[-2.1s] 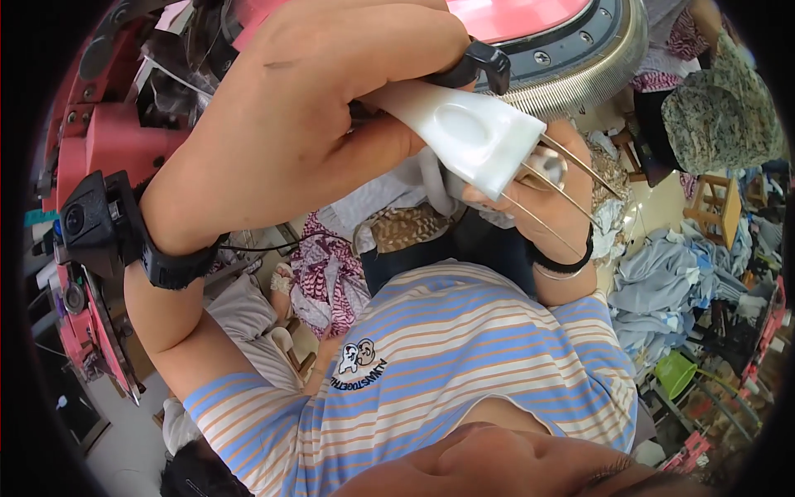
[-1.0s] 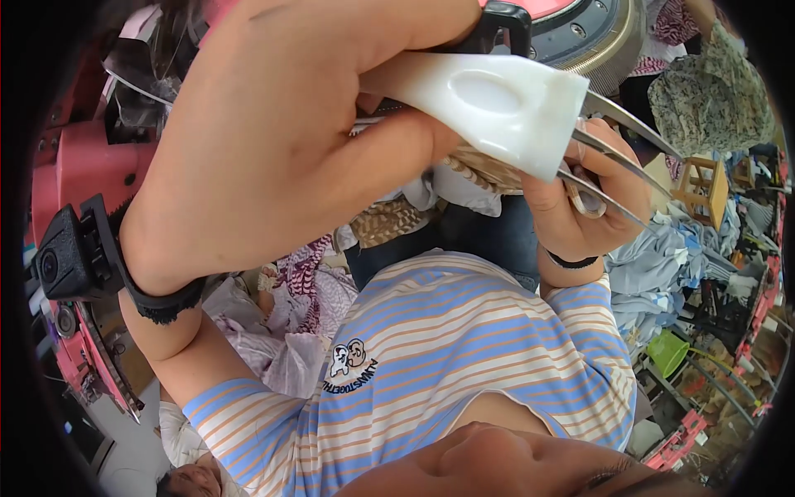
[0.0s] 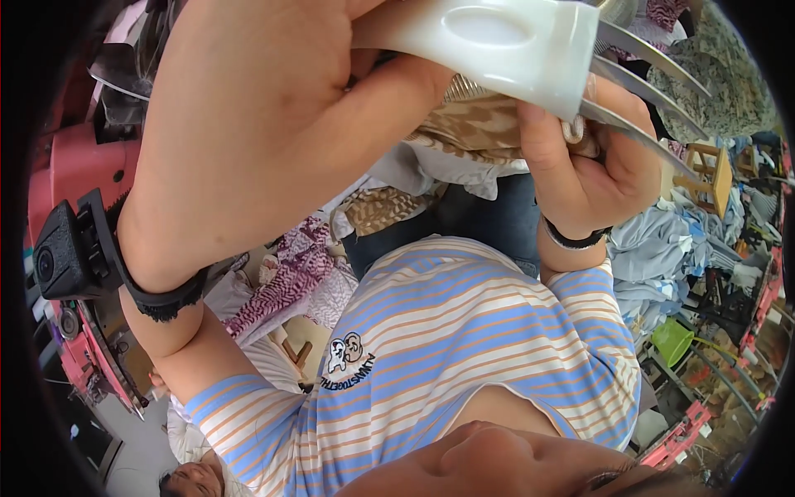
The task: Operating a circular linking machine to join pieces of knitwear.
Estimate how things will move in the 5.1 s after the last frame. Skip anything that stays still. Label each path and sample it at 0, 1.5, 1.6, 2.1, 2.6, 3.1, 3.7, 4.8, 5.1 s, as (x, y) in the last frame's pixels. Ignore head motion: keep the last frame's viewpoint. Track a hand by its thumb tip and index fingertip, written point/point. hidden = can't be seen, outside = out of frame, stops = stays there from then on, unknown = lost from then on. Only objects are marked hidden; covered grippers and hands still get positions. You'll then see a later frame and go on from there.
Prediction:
white three-pronged fork tool: hidden (515, 16) (516, 13) (539, 21) (521, 48) (446, 3) outside outside outside
brown patterned knit fabric: (466, 139) (459, 138) (457, 138) (497, 122) (501, 130) (442, 101) (431, 84) (455, 71) (468, 64)
right hand: (518, 109)/(549, 78) (497, 119)/(521, 93) (503, 119)/(531, 94) (558, 102)/(584, 74) (537, 99)/(565, 71) (516, 39)/(542, 12) (524, 56)/(502, 30) (517, 1)/outside (491, 33)/(492, 7)

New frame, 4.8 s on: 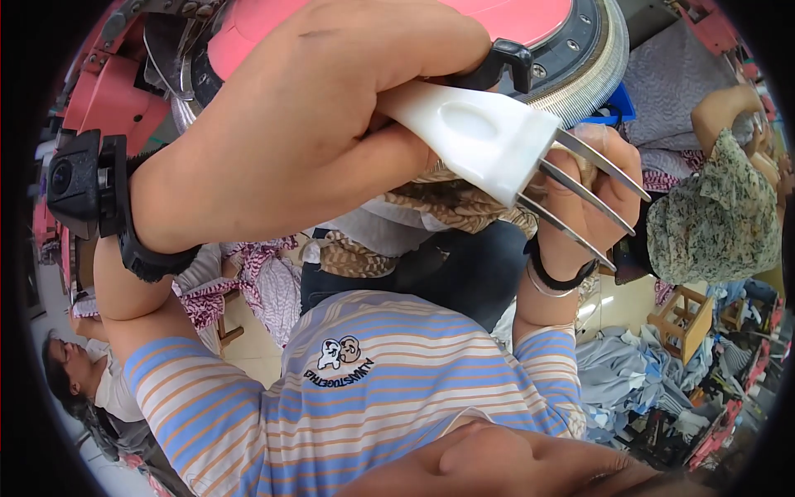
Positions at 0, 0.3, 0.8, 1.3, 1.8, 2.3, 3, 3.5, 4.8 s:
white three-pronged fork tool: (491, 139) (534, 119) (538, 126) (523, 108) (500, 126) (505, 122) (586, 95) (605, 118) (585, 102)
brown patterned knit fabric: (441, 205) (448, 205) (472, 205) (460, 198) (442, 204) (448, 200) (492, 186) (508, 181) (513, 180)
left hand: (455, 150)/(465, 101) (461, 144)/(471, 85) (499, 151)/(501, 106) (448, 121)/(467, 79) (436, 127)/(444, 99) (461, 124)/(451, 90) (532, 109)/(551, 76) (551, 96)/(584, 73) (546, 104)/(548, 57)
right hand: (535, 147)/(569, 136) (491, 177)/(507, 149) (538, 148)/(569, 138) (528, 165)/(548, 141) (482, 177)/(502, 149) (528, 150)/(561, 133) (561, 130)/(591, 110) (582, 114)/(606, 101) (589, 111)/(609, 97)

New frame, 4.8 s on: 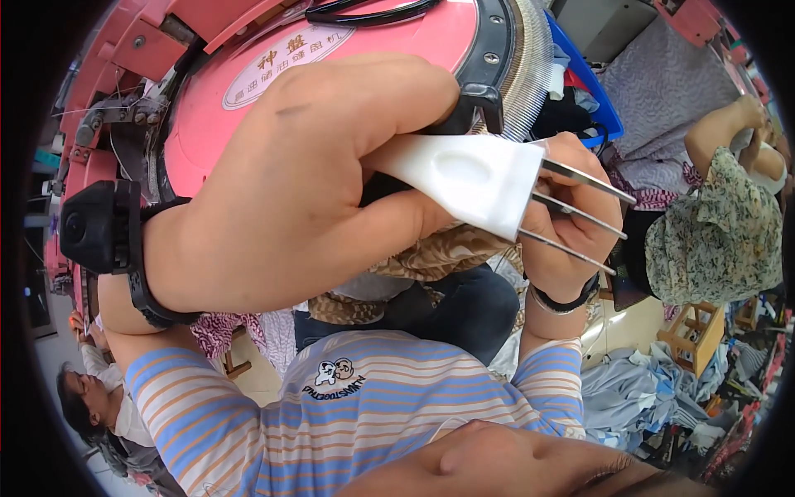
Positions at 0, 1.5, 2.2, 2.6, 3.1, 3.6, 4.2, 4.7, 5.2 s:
white three-pronged fork tool: (478, 178) (506, 147) (497, 150) (508, 131) (550, 106) (582, 83) (66, 278) (165, 279) (218, 296)
brown patterned knit fabric: (441, 251) (468, 235) (453, 236) (460, 234) (481, 215) (375, 269) (358, 227) (279, 272) (239, 278)
left hand: (428, 192)/(424, 134) (421, 162)/(443, 125) (421, 168)/(449, 117) (497, 164)/(518, 96) (528, 129)/(514, 80) (526, 77)/(514, 59) (45, 261)/(70, 234) (180, 250)/(161, 242) (225, 225)/(208, 217)
right hand: (500, 178)/(523, 157) (527, 190)/(567, 171) (506, 188)/(532, 160) (522, 151)/(550, 127) (545, 120)/(562, 107) (535, 98)/(544, 86) (352, 261)/(342, 242) (352, 291)/(345, 268) (305, 288)/(288, 273)

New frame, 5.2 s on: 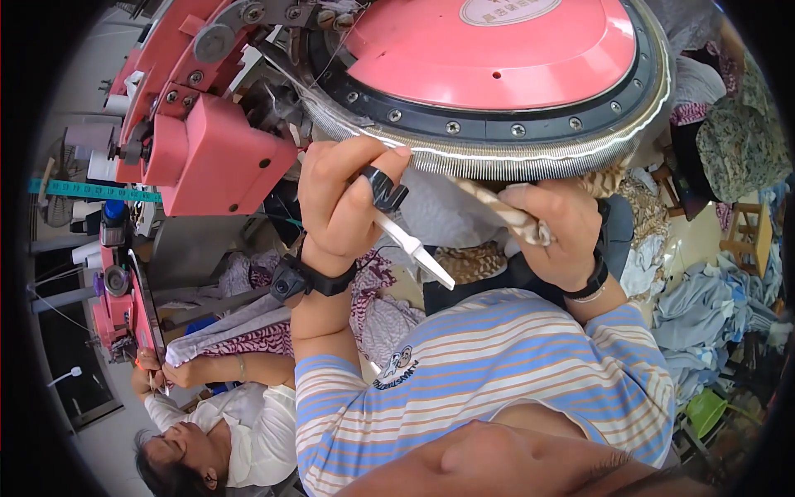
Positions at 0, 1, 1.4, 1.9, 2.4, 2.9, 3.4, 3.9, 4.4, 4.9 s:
white three-pronged fork tool: (416, 251) (386, 267) (427, 238) (414, 255) (447, 247) (467, 245) (471, 252) (480, 263) (447, 274) (464, 257)
brown patterned knit fabric: (462, 209) (452, 200) (451, 198) (457, 204) (479, 197) (484, 199) (494, 196) (507, 196) (491, 217) (481, 197)
left hand: (399, 170)/(400, 150) (405, 195)/(407, 175) (402, 182)/(413, 165) (409, 188)/(421, 176) (421, 183)/(438, 174) (437, 182)/(444, 174) (443, 193)/(449, 183) (453, 191)/(473, 180) (433, 193)/(446, 180) (439, 195)/(451, 184)
right hand: (510, 215)/(508, 193) (452, 220)/(433, 190) (455, 225)/(440, 186) (457, 228)/(443, 184) (467, 229)/(451, 187) (463, 238)/(447, 206) (477, 241)/(453, 204) (568, 217)/(562, 187) (493, 234)/(473, 204) (485, 232)/(470, 185)

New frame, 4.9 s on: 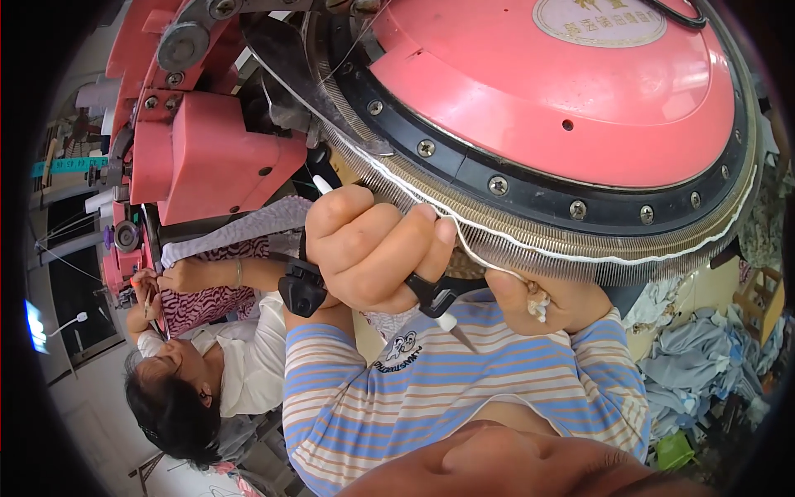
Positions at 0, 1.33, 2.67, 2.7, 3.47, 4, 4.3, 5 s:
white three-pronged fork tool: (442, 318) (454, 340) (465, 338) (465, 338) (467, 355) (470, 372) (504, 378) (518, 418)
brown patterned knit fabric: (475, 263) (498, 285) (512, 339) (514, 334) (515, 295) (535, 306) (549, 316) (581, 351)
left hand: (434, 231)/(446, 229) (449, 233)/(472, 249) (472, 257)/(481, 261) (473, 259)/(482, 261) (472, 243)/(502, 263) (490, 254)/(525, 284) (501, 279)/(525, 292) (546, 325)/(555, 330)
right hand: (478, 284)/(467, 239) (511, 311)/(502, 261) (558, 327)/(571, 334) (554, 313)/(567, 322) (515, 308)/(494, 269) (531, 319)/(522, 280) (559, 319)/(550, 283) (602, 354)/(599, 307)

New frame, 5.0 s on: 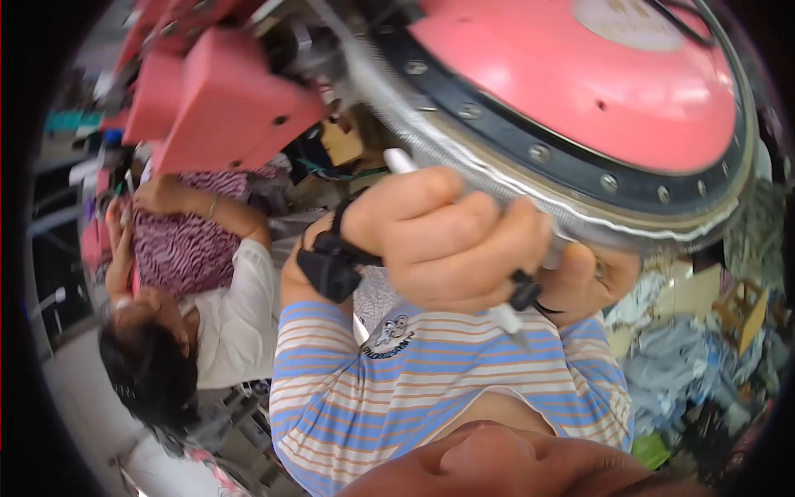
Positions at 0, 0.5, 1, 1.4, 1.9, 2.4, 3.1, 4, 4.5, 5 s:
white three-pronged fork tool: (503, 317) (538, 287) (537, 292) (494, 304) (525, 300) (522, 310) (556, 312) (557, 302) (525, 303) (503, 303)
brown patterned knit fabric: (554, 251) (427, 160) (410, 169) (548, 249) (567, 244) (567, 244) (582, 246) (577, 240) (559, 244) (542, 239)
left hand: (521, 225)/(528, 220) (550, 234)/(530, 227) (549, 237)/(534, 234) (508, 217)/(530, 221) (517, 213)/(534, 222) (523, 219)/(551, 224) (555, 224)/(567, 220) (544, 216)/(562, 215) (523, 213)/(547, 207) (512, 214)/(534, 211)
right hand: (573, 254)/(566, 223) (637, 251)/(629, 241) (613, 243)/(618, 231) (550, 251)/(557, 225) (588, 247)/(567, 217) (567, 257)/(576, 230) (583, 268)/(590, 235) (588, 240)/(614, 220) (575, 262)/(587, 237) (544, 236)/(551, 217)

